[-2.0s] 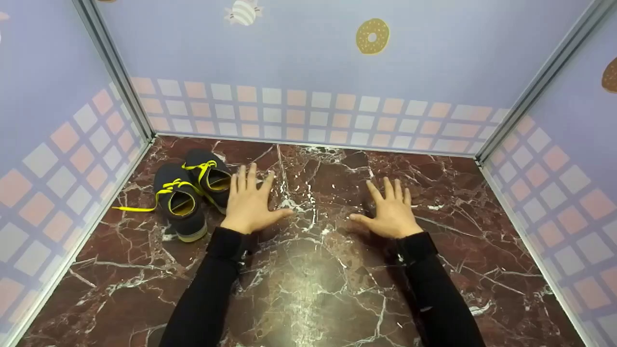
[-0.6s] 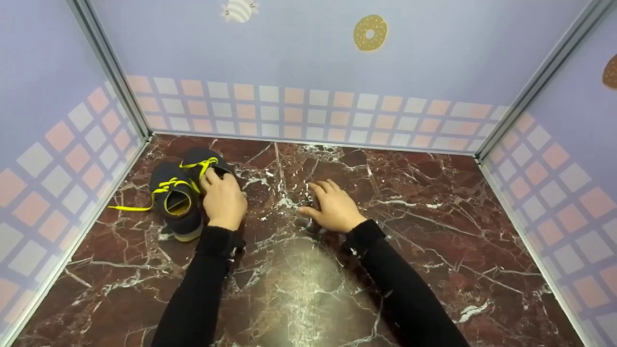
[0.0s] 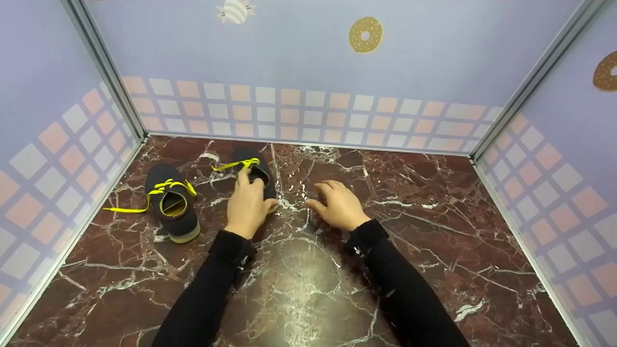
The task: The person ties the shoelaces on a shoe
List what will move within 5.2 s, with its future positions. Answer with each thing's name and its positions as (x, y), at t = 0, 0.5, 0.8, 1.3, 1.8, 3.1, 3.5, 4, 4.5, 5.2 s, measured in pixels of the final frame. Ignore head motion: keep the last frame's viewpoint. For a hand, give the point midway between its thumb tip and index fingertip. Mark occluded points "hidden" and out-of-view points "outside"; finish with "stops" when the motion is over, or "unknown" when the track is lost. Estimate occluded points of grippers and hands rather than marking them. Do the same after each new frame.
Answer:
dark sneaker with yellow laces: (254, 175) (268, 176) (268, 180) (271, 182) (298, 195) (324, 234) (324, 237) (324, 244) stops
yellow shoelace: (247, 165) (261, 168) (261, 169) (264, 169) (293, 182) (320, 218) (320, 220) (319, 226) stops
left hand: (267, 191) (276, 187) (254, 176) (262, 182) (288, 197) (310, 236) (310, 241) (310, 250) (310, 241) (317, 226)
right hand: (307, 189) (303, 188) (290, 183) (282, 185) (307, 201) (337, 244) (337, 248) (340, 257) (338, 249) (325, 228)

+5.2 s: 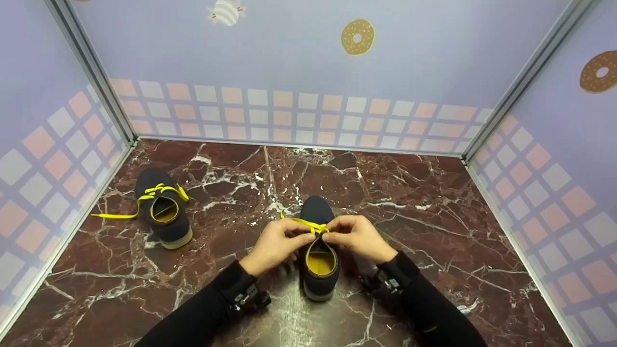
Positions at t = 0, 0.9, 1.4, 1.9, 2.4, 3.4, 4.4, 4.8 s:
left hand: (312, 230) (302, 221) (287, 203) (283, 198) (297, 188) (312, 193) (321, 204) (322, 204)
right hand: (320, 231) (340, 209) (351, 198) (354, 196) (352, 189) (339, 179) (341, 174) (342, 174)

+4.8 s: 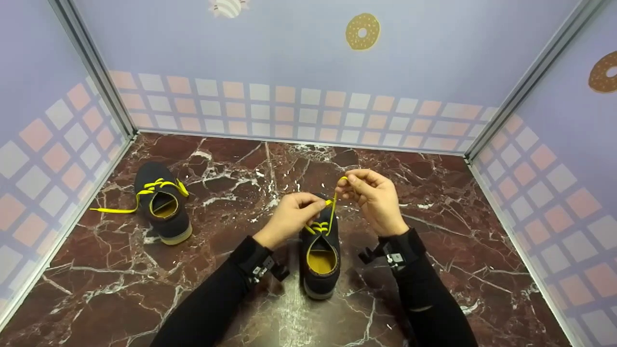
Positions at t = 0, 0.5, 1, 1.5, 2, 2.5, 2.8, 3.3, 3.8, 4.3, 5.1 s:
right hand: (345, 172) (343, 173) (340, 176) (339, 176) (339, 171) (336, 179) (331, 193) (339, 197) (347, 191) (340, 210) (339, 210)

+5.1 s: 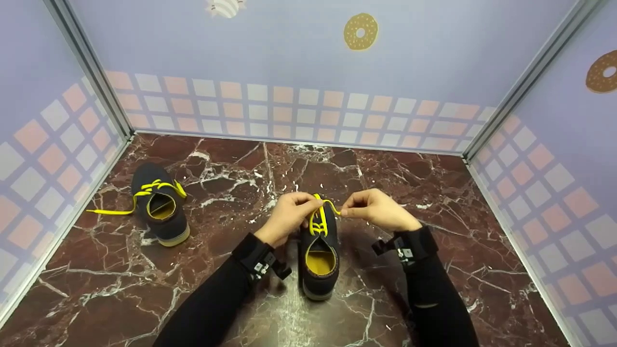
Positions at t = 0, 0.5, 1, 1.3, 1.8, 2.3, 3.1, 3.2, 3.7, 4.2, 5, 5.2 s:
right hand: (338, 211) (337, 209) (331, 209) (328, 210) (327, 213) (327, 219) (327, 214) (328, 212) (326, 208) (325, 215) (324, 221) (323, 223)

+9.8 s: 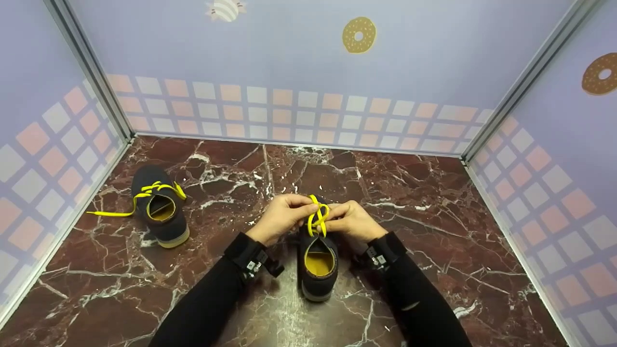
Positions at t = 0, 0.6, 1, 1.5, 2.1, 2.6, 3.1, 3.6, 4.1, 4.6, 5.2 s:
yellow shoelace: (317, 219) (318, 219) (318, 220) (318, 220) (318, 221) (318, 227) (318, 228) stops
left hand: (315, 203) (317, 205) (316, 204) (315, 203) (313, 212) (305, 221) (308, 209) (312, 216) (304, 211) (298, 220) (290, 227)
right hand: (314, 222) (312, 226) (315, 224) (327, 216) (343, 219) (349, 229) (328, 227) (326, 229) (336, 227) (338, 227) (344, 229)

